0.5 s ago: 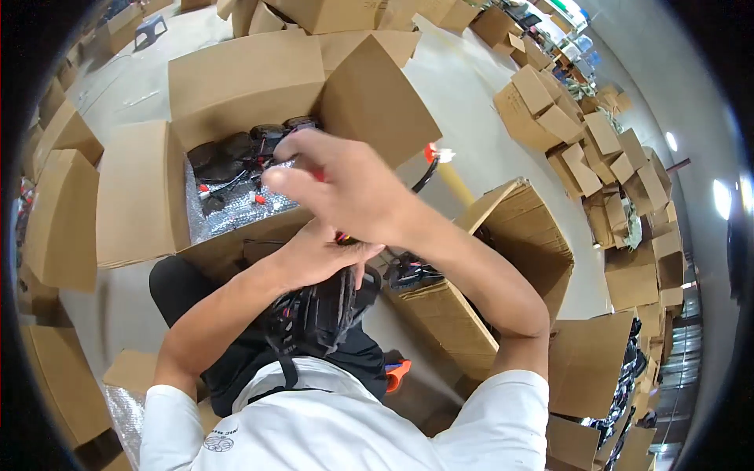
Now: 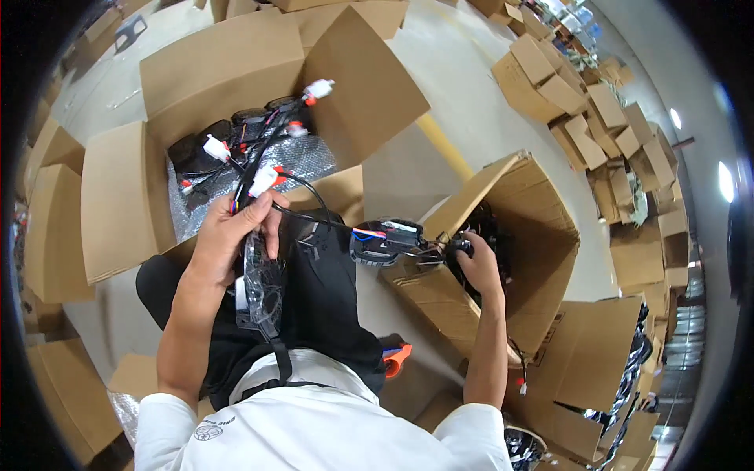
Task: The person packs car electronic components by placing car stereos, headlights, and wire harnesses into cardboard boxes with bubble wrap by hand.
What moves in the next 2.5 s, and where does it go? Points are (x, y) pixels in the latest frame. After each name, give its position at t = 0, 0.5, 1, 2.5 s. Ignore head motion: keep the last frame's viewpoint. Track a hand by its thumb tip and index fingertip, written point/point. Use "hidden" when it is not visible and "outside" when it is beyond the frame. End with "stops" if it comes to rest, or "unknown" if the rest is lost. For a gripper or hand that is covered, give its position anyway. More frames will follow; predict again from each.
plastic-wrapped black components with wire harness: (260, 277) (336, 301) (235, 323) (192, 356)
black electronic module with colored wires: (386, 241) (403, 258) (343, 251) (273, 224)
small black wired component: (459, 247) (474, 255) (496, 254) hidden
left hand: (266, 195)/(283, 206) (380, 246)/(388, 249) (228, 236)/(253, 240) (170, 281)/(195, 271)
right hand: (460, 249)/(461, 236) (438, 268)/(437, 266) (508, 260)/(521, 254) (329, 239)/(338, 198)

